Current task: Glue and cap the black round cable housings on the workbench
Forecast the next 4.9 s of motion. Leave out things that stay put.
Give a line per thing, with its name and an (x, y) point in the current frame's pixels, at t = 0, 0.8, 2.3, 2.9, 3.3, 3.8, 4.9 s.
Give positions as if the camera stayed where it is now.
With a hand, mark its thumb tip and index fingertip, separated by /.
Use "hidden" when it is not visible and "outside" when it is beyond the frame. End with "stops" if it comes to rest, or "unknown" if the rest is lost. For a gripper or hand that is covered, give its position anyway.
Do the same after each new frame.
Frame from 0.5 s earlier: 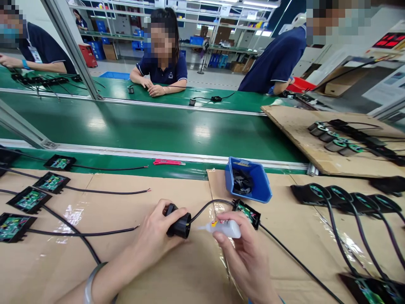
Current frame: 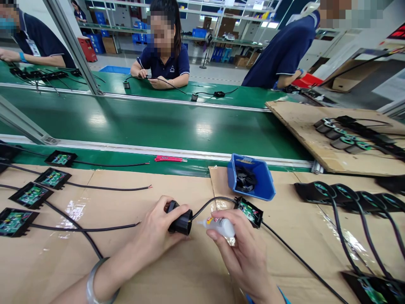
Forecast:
black round cable housing with attached cable and circuit box: (180, 219) (180, 219) (189, 233) (190, 233) (190, 232) (191, 233) (182, 224)
small white glue bottle: (221, 227) (220, 234) (222, 242) (221, 238) (223, 241) (226, 238) (198, 157)
left hand: (181, 232)/(189, 209) (180, 231)/(188, 208) (203, 254)/(188, 226) (203, 252)/(188, 226) (203, 253)/(188, 226) (203, 254)/(188, 226) (182, 235)/(187, 214)
right hand: (213, 226)/(212, 218) (213, 235)/(212, 227) (212, 239)/(214, 229) (211, 235)/(213, 227) (215, 238)/(214, 230) (219, 237)/(218, 228) (190, 154)/(193, 152)

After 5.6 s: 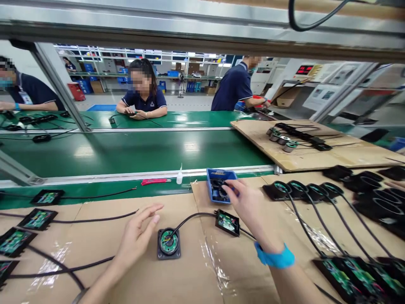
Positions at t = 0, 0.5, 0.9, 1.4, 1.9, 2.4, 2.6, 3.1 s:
black round cap: (226, 187) (165, 228) (164, 240) (169, 235) (170, 236) (170, 238) (171, 237) (172, 234)
left hand: (159, 216)/(165, 207) (166, 233)/(172, 218) (165, 244)/(173, 229) (166, 246)/(175, 240) (168, 245)/(174, 242) (167, 246)/(176, 242) (167, 246)/(175, 244) (165, 252)/(176, 243)
right hand: (220, 187)/(217, 188) (170, 253)/(174, 217) (179, 243)/(183, 239) (194, 239)/(183, 234) (193, 238)/(186, 238) (194, 238)/(187, 238) (194, 238)/(186, 238) (184, 251)/(175, 252)

